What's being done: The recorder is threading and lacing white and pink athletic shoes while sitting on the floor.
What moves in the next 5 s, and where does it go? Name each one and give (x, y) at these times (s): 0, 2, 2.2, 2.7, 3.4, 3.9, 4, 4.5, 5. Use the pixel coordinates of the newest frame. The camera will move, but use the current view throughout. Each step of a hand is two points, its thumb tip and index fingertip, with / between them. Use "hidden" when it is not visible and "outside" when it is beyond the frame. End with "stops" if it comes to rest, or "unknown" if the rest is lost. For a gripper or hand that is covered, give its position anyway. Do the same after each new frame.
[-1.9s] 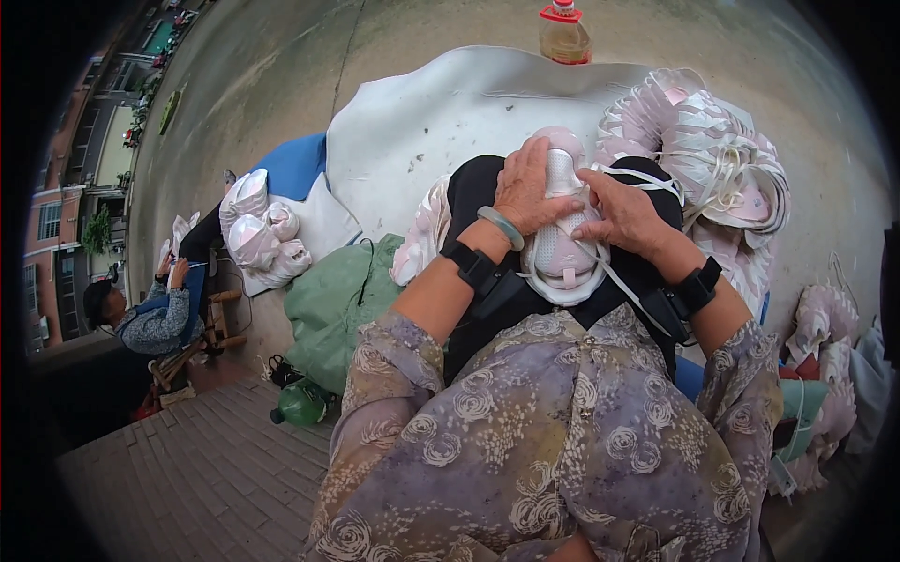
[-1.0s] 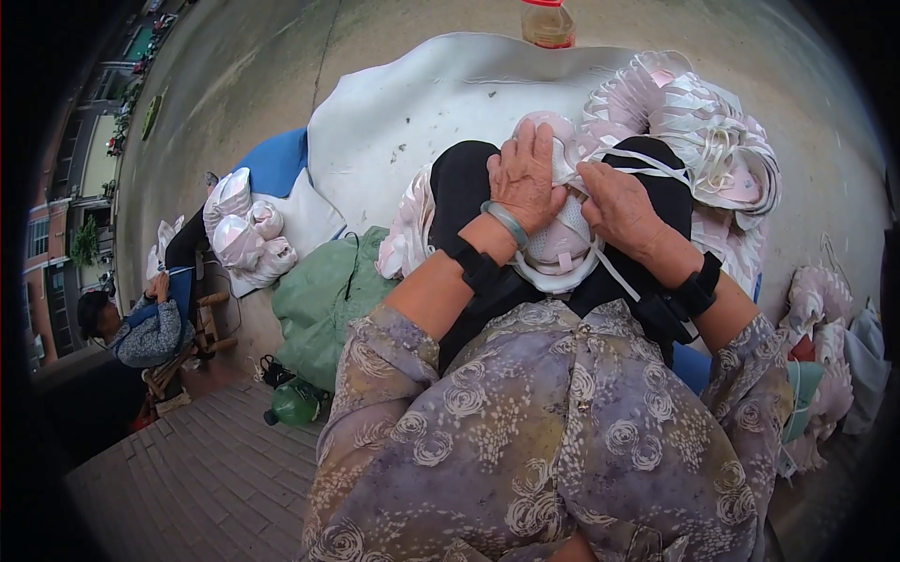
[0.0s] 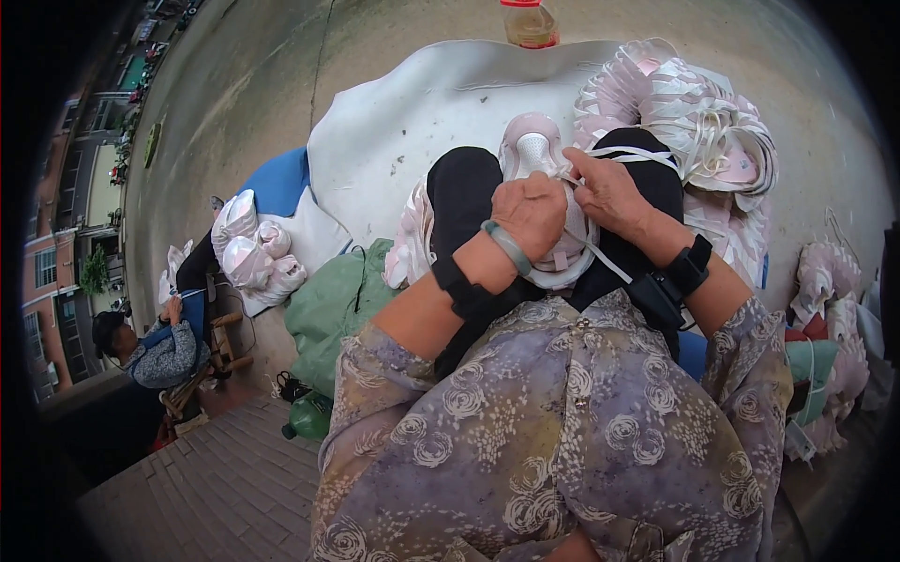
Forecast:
white shoelace: (568, 180) (539, 213) (526, 217) outside (552, 203) (564, 194) stops
left hand: (550, 203)/(542, 202) (508, 317)/(508, 300) (498, 379)/(524, 348) outside (512, 93)/(530, 69) (548, 91)/(564, 124) (553, 91)/(567, 120) (558, 96)/(575, 126) (558, 94)/(572, 116)
right hand: (582, 185)/(568, 162) (611, 285)/(602, 246) (637, 307)/(617, 263) unknown

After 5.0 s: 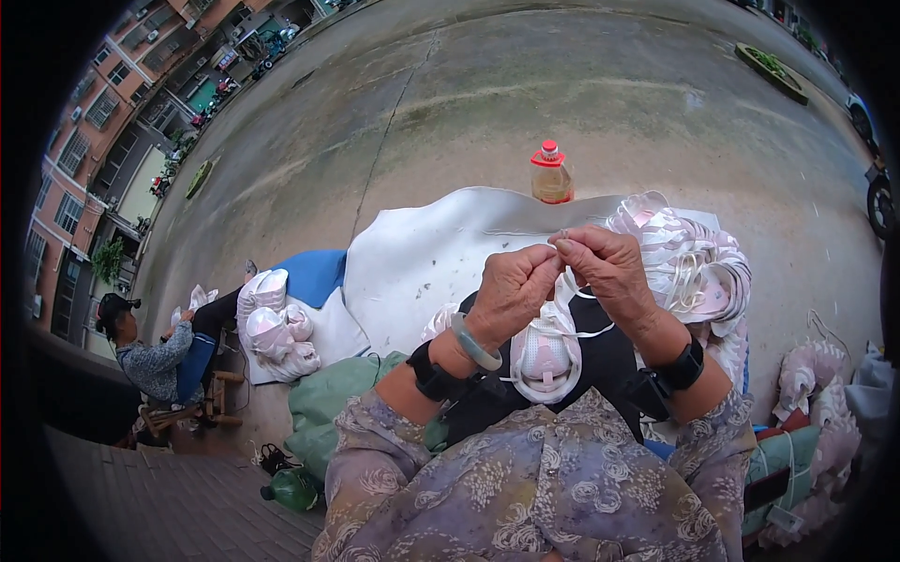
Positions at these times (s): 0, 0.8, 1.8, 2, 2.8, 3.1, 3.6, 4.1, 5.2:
white shoelace: (553, 323) (562, 297) (543, 311) (538, 308) (538, 316) (543, 316) (556, 317) (546, 326) (541, 322)
left hand: (558, 257)/(565, 271) (568, 312)/(576, 315) (593, 391)/(570, 401) (595, 408)/(570, 404) (613, 410)/(600, 403) (601, 433)/(590, 425) (479, 421)/(471, 416) (415, 328)/(408, 322) (288, 349)/(288, 348)
right hand: (564, 246)/(554, 248) outside/(652, 18) (532, 297)/(544, 272) (535, 295)/(549, 271) (551, 323)/(552, 313) (566, 314)/(564, 307) (708, 302)/(699, 292) (658, 349)/(650, 325) (833, 314)/(834, 305)

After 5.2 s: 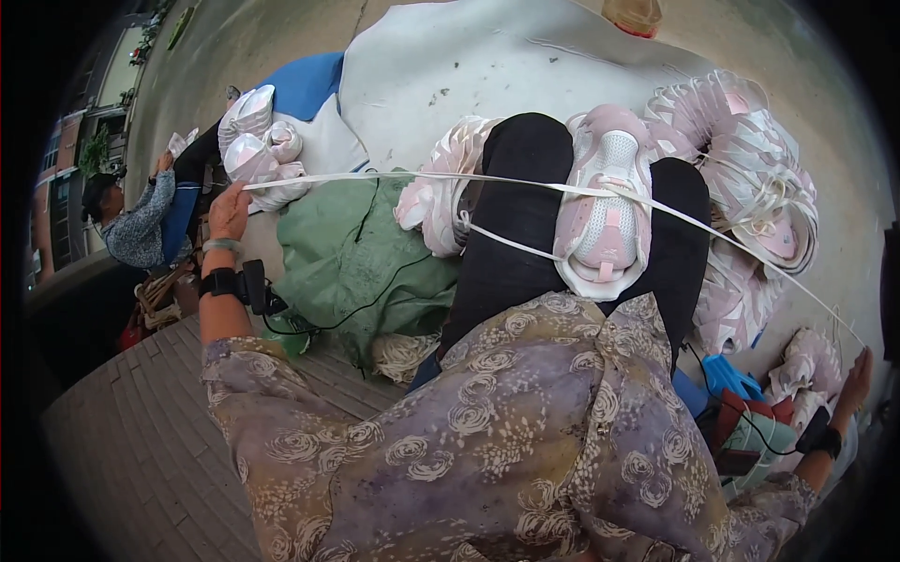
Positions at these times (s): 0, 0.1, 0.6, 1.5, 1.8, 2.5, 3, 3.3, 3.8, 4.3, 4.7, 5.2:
left hand: (256, 194)/(257, 191) (267, 186)/(271, 196) (568, 192)/(555, 216) (569, 184)/(568, 186) (568, 176)/(567, 182) (591, 198)/(566, 176) (576, 215)/(571, 187) (574, 208)/(576, 190) (576, 206)/(581, 187) (564, 168)/(568, 143) (585, 189)/(594, 182) (574, 145)/(580, 160)
right hand: (858, 356)/(862, 348) (829, 305)/(824, 304) (643, 204)/(638, 204) (635, 197)/(637, 190) (624, 200)/(627, 190) (667, 195)/(663, 195) (592, 209)/(593, 201) (585, 201)/(593, 197) (729, 303)/(731, 309) (702, 297)/(707, 286) (663, 249)/(670, 230) (645, 233)/(649, 224)

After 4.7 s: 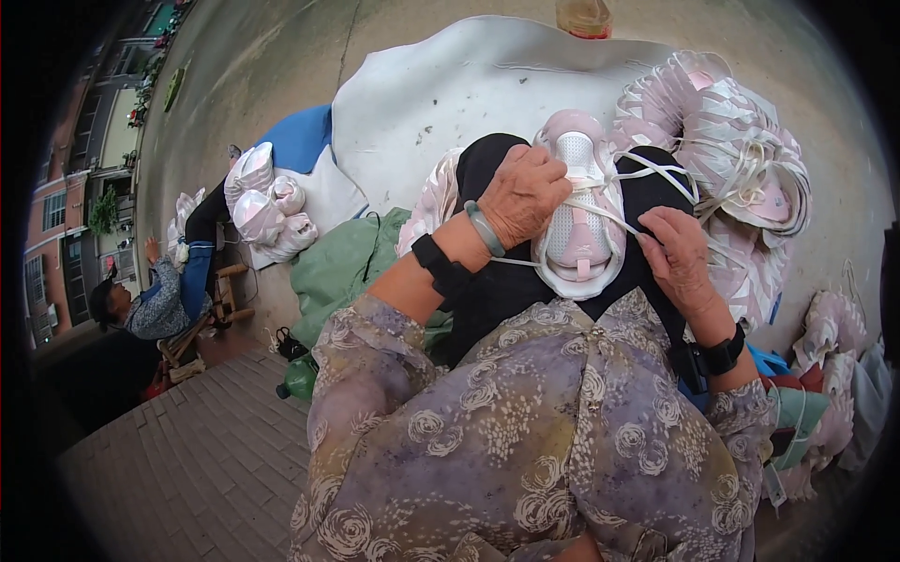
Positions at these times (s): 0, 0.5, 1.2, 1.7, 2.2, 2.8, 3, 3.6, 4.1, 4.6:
left hand: (558, 195)/(566, 186) (535, 155)/(545, 168) (534, 151)/(534, 164) (542, 147)/(546, 160) (557, 168)/(557, 170) (581, 225)/(588, 213) (581, 219)/(585, 204) (593, 210)/(593, 191) (457, 245)/(453, 245) (412, 256)/(407, 247)
right hand: (647, 239)/(649, 218) (625, 226)/(626, 217) (629, 227)/(630, 223) (664, 231)/(666, 228) (667, 256)/(683, 230) (602, 231)/(606, 186) (605, 226)/(609, 191) (610, 211)/(609, 202) (616, 225)/(631, 201) (608, 196)/(611, 178)

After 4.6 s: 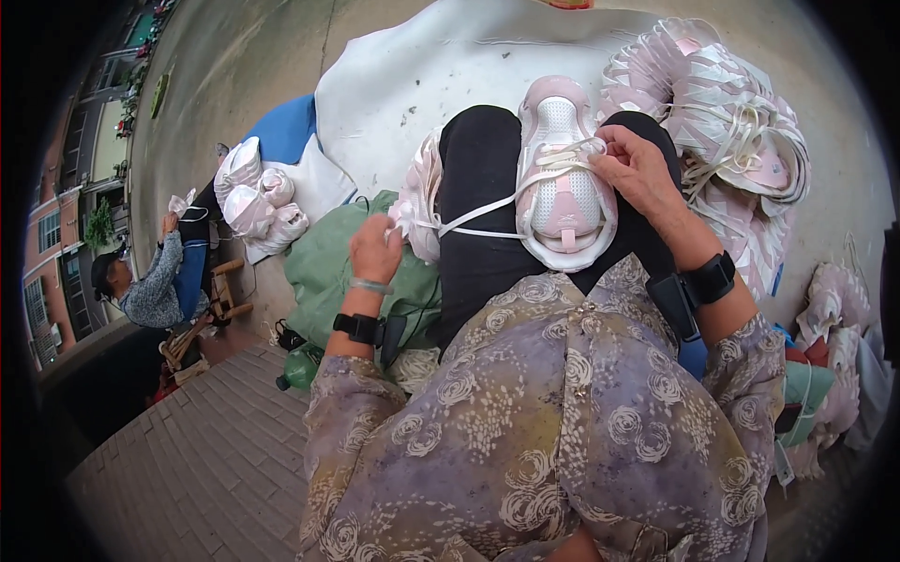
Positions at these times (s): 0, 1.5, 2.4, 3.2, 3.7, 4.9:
left hand: (398, 236)/(393, 227) (536, 191)/(522, 184) (499, 244)/(479, 255) (445, 217)/(441, 218) (497, 198)/(513, 167) (454, 211)/(449, 240)
right hand: (595, 161)/(598, 143) (584, 152)/(599, 161) (608, 180)/(611, 180) (641, 180)/(653, 203) (626, 189)/(609, 168) (672, 209)/(665, 218)

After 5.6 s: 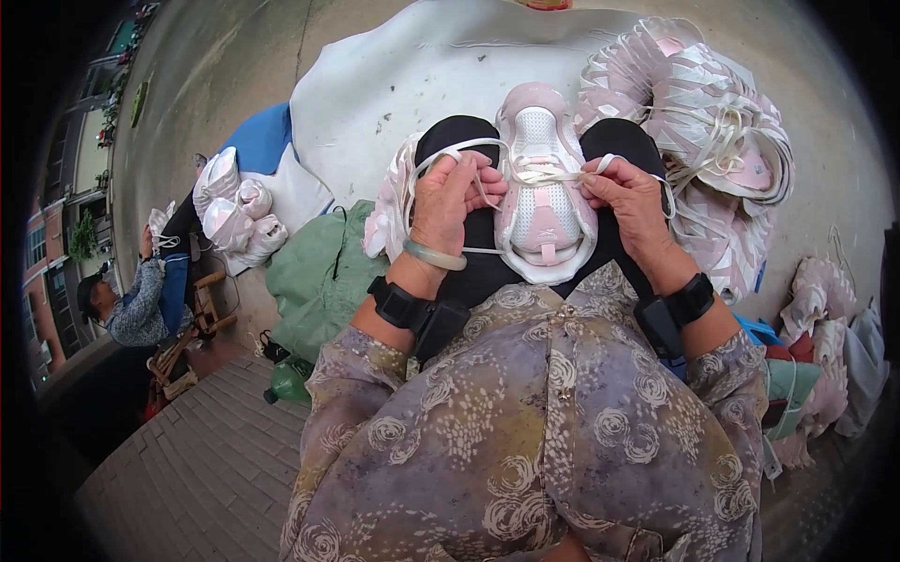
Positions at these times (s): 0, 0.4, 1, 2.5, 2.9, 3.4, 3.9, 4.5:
white shoelace: (541, 171) (543, 171) (539, 171) (541, 172) (535, 169) (526, 169) (555, 185) (586, 192)
left hand: (469, 156)/(486, 160) (473, 167)/(483, 176) (489, 174)/(490, 176) (510, 179)/(501, 190) (534, 219)/(508, 193) (509, 203)/(515, 194) (543, 203)/(538, 186) (581, 221)/(575, 222)
right hand: (589, 175)/(585, 173) (585, 182)/(585, 178) (574, 196)/(583, 190) (604, 182)/(604, 181) (552, 200)/(551, 190) (523, 205)/(523, 192) (645, 241)/(648, 239) (608, 229)/(607, 215)

